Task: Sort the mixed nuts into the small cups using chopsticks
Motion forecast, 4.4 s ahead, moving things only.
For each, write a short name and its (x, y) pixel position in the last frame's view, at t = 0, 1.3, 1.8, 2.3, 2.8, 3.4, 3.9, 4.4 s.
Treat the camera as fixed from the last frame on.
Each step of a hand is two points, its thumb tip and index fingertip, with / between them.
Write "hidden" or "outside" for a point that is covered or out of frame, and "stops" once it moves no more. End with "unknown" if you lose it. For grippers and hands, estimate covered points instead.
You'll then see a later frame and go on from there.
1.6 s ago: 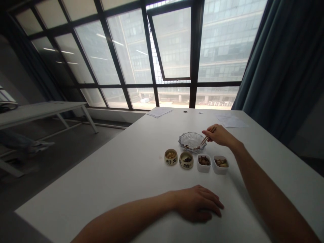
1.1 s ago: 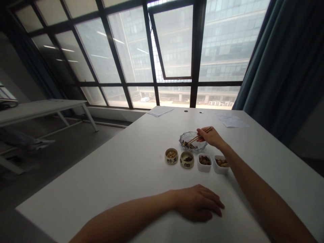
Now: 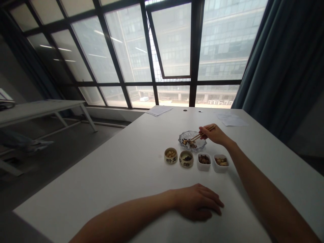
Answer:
pair of wooden chopsticks: (202, 134) (207, 132) (209, 131) (226, 134) (203, 130) (196, 137) (205, 130) (206, 133)
right hand: (197, 128)/(199, 134) (203, 123)/(206, 131) (205, 121)/(208, 130) (219, 120)/(221, 132) (199, 124)/(200, 130) (191, 129)/(193, 137) (201, 118)/(202, 128) (198, 126)/(202, 132)

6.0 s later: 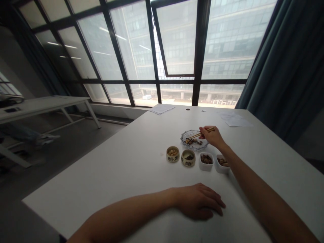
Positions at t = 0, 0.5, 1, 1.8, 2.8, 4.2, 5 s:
pair of wooden chopsticks: (201, 134) (202, 133) (211, 131) (203, 131) (201, 135) (205, 130) (202, 133)
right hand: (197, 127)/(200, 133) (198, 125)/(200, 132) (204, 122)/(206, 130) (199, 124)/(201, 131) (196, 128)/(198, 135) (200, 122)/(201, 129) (198, 126)/(199, 132)

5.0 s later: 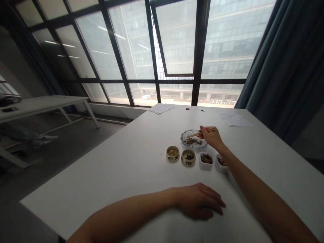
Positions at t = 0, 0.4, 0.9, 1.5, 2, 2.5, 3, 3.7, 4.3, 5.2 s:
pair of wooden chopsticks: (201, 133) (211, 134) (214, 129) (202, 134) (203, 134) (204, 134) (208, 130) (216, 135) (202, 134) (200, 135)
right hand: (198, 125)/(198, 132) (205, 124)/(205, 133) (210, 120)/(210, 128) (198, 127)/(200, 133) (200, 126)/(202, 133) (201, 126)/(202, 133) (206, 120)/(206, 128) (208, 128)/(211, 134) (197, 130)/(200, 135) (196, 133)/(197, 137)

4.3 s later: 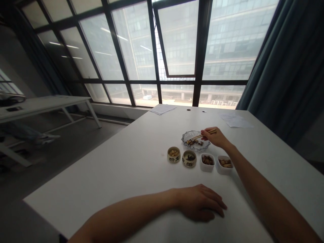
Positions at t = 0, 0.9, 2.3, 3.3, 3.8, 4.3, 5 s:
pair of wooden chopsticks: (203, 135) (201, 136) (210, 139) (203, 135) (203, 134) (252, 135) (233, 124)
right hand: (199, 131)/(201, 136) (197, 134)/(198, 138) (203, 132)/(206, 138) (198, 127)/(200, 133) (199, 128)/(200, 133) (239, 126)/(243, 133) (227, 116)/(228, 122)

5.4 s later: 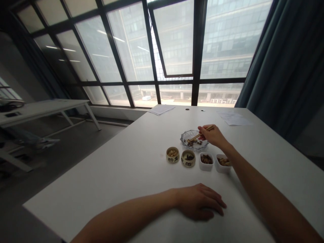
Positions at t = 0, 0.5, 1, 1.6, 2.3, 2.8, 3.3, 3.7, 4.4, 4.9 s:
right hand: (195, 127)/(199, 133) (194, 129)/(197, 135) (195, 128)/(198, 135) (194, 129)/(197, 136) (197, 120)/(198, 130) (197, 121)/(198, 130) (194, 128)/(196, 135) stops

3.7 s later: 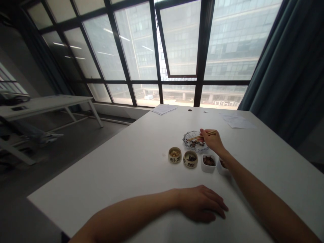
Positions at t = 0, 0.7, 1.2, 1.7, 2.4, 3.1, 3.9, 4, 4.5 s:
pair of wooden chopsticks: (202, 136) (204, 136) (203, 136) (206, 133) (219, 139) (208, 133) (201, 137) (202, 137) (206, 134)
right hand: (198, 128)/(200, 135) (198, 129)/(201, 136) (199, 129)/(200, 136) (204, 123)/(204, 133) (211, 131)/(215, 137) (202, 126)/(205, 133) (197, 131)/(198, 137) (197, 130)/(198, 137) (203, 124)/(204, 132)

